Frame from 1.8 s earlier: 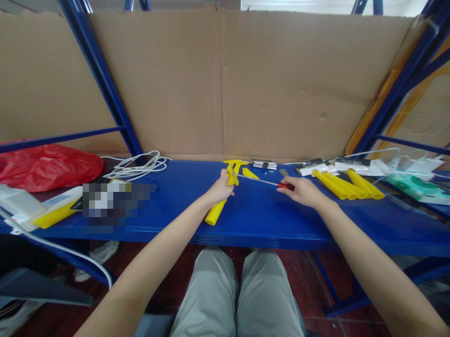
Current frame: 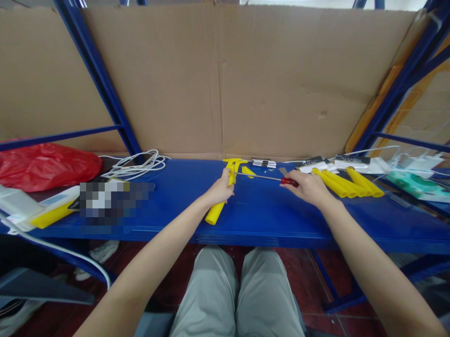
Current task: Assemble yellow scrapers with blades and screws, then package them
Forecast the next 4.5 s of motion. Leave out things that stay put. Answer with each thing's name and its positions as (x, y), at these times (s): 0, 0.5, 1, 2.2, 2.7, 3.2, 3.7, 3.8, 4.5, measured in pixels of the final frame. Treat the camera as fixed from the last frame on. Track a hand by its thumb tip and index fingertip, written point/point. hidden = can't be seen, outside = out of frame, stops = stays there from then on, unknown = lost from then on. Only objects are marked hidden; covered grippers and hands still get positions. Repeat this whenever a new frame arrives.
yellow T-shaped scraper: (219, 202) (220, 200) (220, 199) (223, 198) (240, 200) (247, 197) stops
red-handled screwdriver: (271, 178) (274, 178) (273, 187) (282, 184) (294, 186) (292, 185) (289, 186) (289, 186) (293, 183)
left hand: (232, 186)/(233, 173) (233, 185)/(233, 173) (232, 181)/(230, 171) (235, 184)/(240, 170) (247, 193)/(250, 182) (248, 179)/(244, 170) (182, 176)/(168, 167) (181, 176)/(167, 166) (222, 166)/(225, 167)
right hand: (283, 182)/(285, 180) (283, 183)/(285, 181) (284, 191)/(286, 192) (301, 186)/(295, 187) (312, 188)/(307, 186) (313, 189)/(308, 187) (299, 189)/(297, 181) (298, 189)/(296, 180) (283, 170)/(284, 170)

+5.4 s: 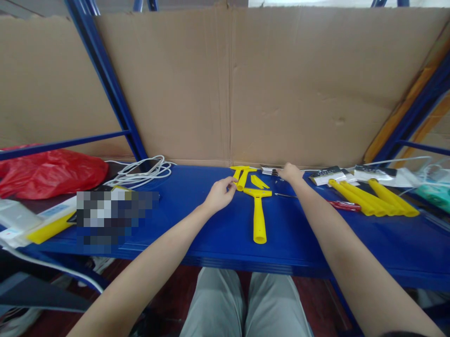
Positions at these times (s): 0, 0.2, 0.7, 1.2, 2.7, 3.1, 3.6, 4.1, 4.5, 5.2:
yellow T-shaped scraper: (259, 213) (259, 213) (259, 213) (259, 213) (239, 190) (227, 182) (229, 180) (243, 185) (264, 196) (277, 201)
black and white packaging card: (271, 170) (271, 170) (272, 169) (283, 150) (277, 166) (263, 184) (254, 187) (253, 185) (255, 181) (261, 178)
left hand: (233, 186)/(238, 183) (233, 186)/(239, 183) (234, 187)/(239, 183) (239, 185)/(241, 187) (241, 174)/(249, 178) (219, 168)/(224, 167) (225, 169)/(230, 170) (237, 174)/(239, 171) (241, 173)/(246, 175) (244, 176)/(250, 175)
right hand: (276, 169)/(284, 168) (275, 170)/(283, 168) (278, 168)/(285, 166) (292, 153)/(298, 152) (288, 168)/(290, 169) (274, 177)/(277, 178) (267, 183)/(271, 184) (264, 183)/(270, 184) (267, 181)/(273, 182) (272, 177)/(278, 179)

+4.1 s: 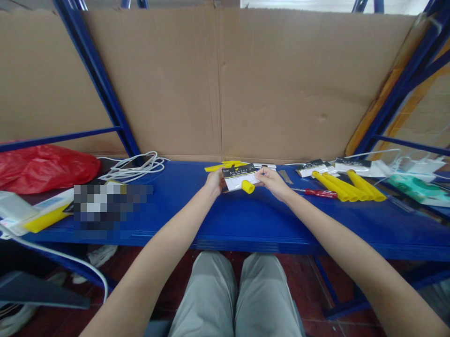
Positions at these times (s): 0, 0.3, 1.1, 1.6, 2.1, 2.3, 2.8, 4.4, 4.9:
yellow T-shaped scraper: (233, 178) (251, 187) (263, 190) (271, 192) (264, 190) (265, 190) (265, 184) (346, 180) (354, 179)
black and white packaging card: (241, 177) (244, 174) (249, 170) (251, 170) (244, 170) (242, 170) (243, 165) (332, 165) (331, 164)
left hand: (227, 168)/(230, 165) (231, 167)/(235, 169) (233, 170)/(239, 169) (250, 176)/(252, 172) (239, 172)/(242, 169) (238, 172)/(241, 169) (237, 170)/(232, 164) (244, 172)/(241, 169) (233, 165)/(231, 163)
right hand: (252, 174)/(257, 176) (255, 173)/(260, 174) (259, 169)/(265, 171) (263, 166)/(269, 169) (252, 177)/(254, 174) (251, 183)/(249, 171) (255, 181)/(246, 175) (339, 171)/(337, 172) (333, 171)/(328, 163)

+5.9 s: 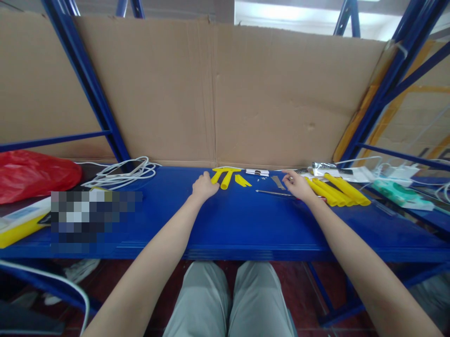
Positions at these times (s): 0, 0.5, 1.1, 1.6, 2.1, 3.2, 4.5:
yellow T-shaped scraper body: (217, 177) (212, 178) (236, 181) (233, 196) (223, 203) (223, 198) (224, 198)
flat metal scraper blade: (278, 183) (278, 183) (278, 183) (278, 183) (278, 183) (277, 180) (245, 195)
left hand: (218, 185)/(212, 176) (212, 186)/(208, 178) (232, 192)/(235, 177) (226, 207)/(232, 188) (235, 202)/(236, 184) (227, 198)/(235, 191) (233, 189)/(231, 193)
right hand: (284, 179)/(280, 172) (284, 180)/(279, 172) (283, 180)/(278, 174) (280, 185)/(275, 185) (290, 185)/(286, 187) (278, 182)/(281, 184) (250, 199)/(253, 195)

